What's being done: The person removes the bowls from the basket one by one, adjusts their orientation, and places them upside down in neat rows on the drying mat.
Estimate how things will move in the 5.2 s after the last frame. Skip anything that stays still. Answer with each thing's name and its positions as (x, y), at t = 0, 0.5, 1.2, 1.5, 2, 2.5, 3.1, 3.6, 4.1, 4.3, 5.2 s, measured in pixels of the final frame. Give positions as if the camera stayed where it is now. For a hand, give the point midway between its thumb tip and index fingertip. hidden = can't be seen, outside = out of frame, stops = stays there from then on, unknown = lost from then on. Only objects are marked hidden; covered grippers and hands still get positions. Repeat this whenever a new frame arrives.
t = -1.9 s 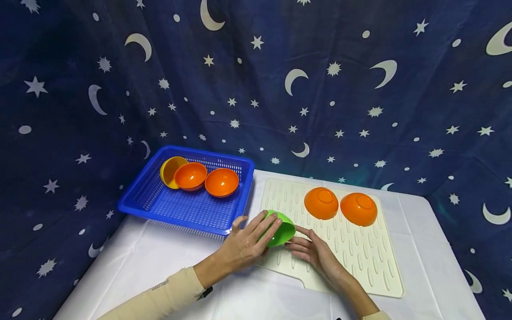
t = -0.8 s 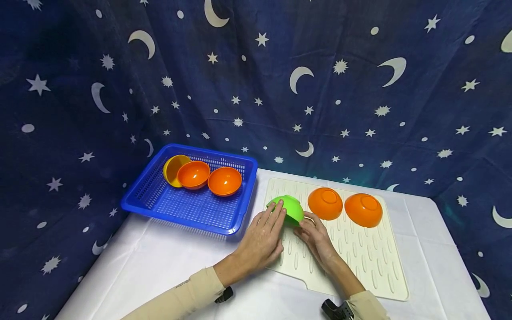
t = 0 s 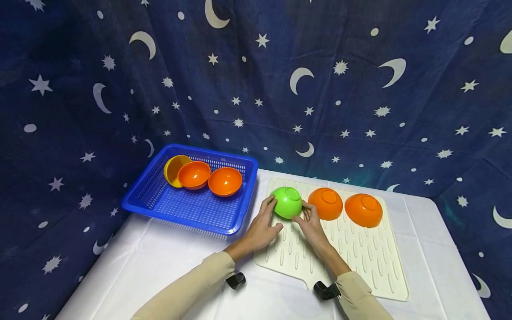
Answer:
left hand: (281, 212) (279, 209) (284, 209) (284, 210) (283, 214) (288, 220) (278, 225) (254, 218) (232, 199) (228, 192) (224, 177)
right hand: (299, 209) (296, 211) (296, 212) (297, 212) (305, 215) (314, 230) (330, 250) (350, 251) (384, 254) (391, 255) (404, 252)

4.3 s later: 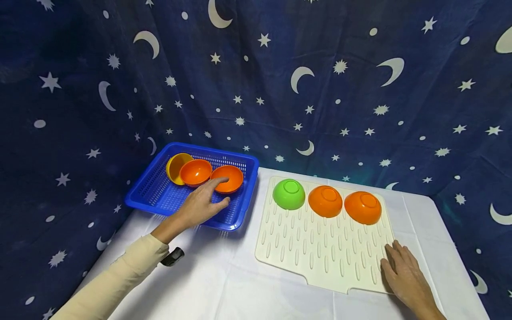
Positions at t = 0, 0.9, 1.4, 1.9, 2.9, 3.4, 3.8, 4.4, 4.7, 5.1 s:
orange plastic bowl: (227, 180) (227, 180) (229, 179) (229, 180) (233, 175) (233, 175) (235, 177) (244, 184) (256, 192) (268, 199)
left hand: (230, 189) (225, 175) (226, 183) (226, 184) (232, 176) (231, 177) (234, 178) (243, 184) (254, 192) (267, 200)
right hand: (390, 251) (403, 248) (403, 250) (401, 250) (400, 250) (400, 250) (400, 251) (401, 247) (372, 240) (336, 239)

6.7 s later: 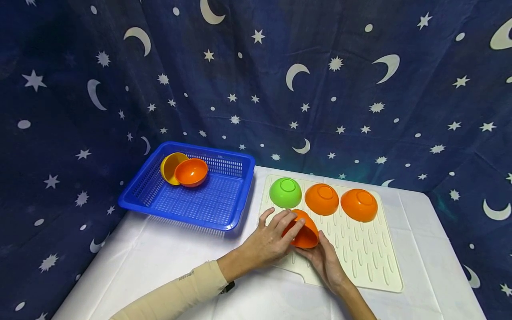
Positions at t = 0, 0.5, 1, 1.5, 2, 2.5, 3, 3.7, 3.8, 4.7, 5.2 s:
orange plastic bowl: (300, 228) (314, 232) (331, 235) (346, 239) (355, 242) (366, 249) stops
left hand: (300, 234) (311, 242) (323, 252) (338, 254) (349, 254) (361, 264) (367, 281) (359, 272) (354, 267) (304, 236) (273, 216)
right hand: (313, 228) (328, 235) (346, 239) (360, 242) (372, 246) (381, 253) (384, 251) (385, 251) (391, 253) (401, 261) (401, 260)

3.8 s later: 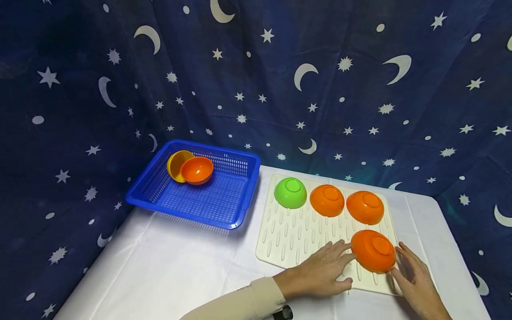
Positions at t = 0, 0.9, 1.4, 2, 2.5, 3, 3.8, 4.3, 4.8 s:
left hand: (359, 270) (310, 238) (278, 216) (244, 177) (218, 161) (206, 163) (203, 167) (205, 171) (209, 171)
right hand: (398, 257) (408, 265) (408, 265) (406, 265) stops

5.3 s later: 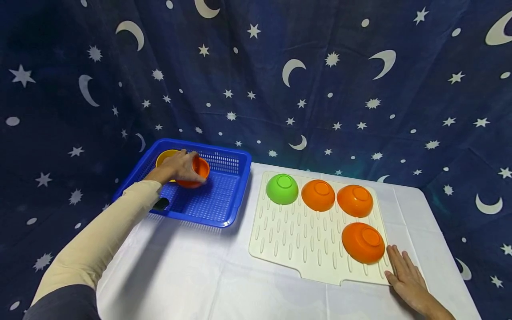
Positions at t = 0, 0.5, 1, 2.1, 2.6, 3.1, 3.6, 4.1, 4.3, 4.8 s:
orange plastic bowl: (194, 172) (196, 174) (199, 177) (223, 178) (229, 175) (243, 175) (264, 192) (272, 202) (276, 206) (292, 219)
left hand: (202, 168) (203, 169) (205, 171) (215, 170) (220, 172) (234, 178) (259, 194) (269, 203) (273, 208) (291, 219)

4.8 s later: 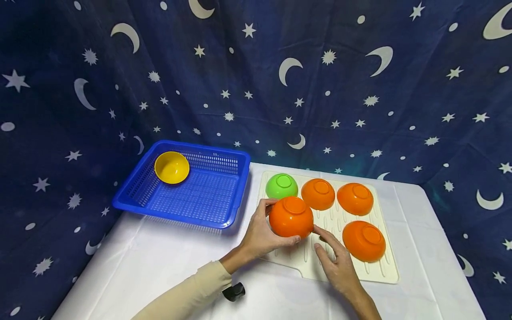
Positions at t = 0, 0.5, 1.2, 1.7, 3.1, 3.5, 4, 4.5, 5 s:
orange plastic bowl: (290, 219) (299, 227) (320, 231) stops
left hand: (290, 219) (299, 228) (318, 236) (321, 235) (307, 235) (300, 233) (281, 217) (250, 202) (223, 182)
right hand: (317, 236) (320, 243) (332, 251) (335, 254) (354, 265) (380, 273) (395, 267) (396, 268) (395, 272)

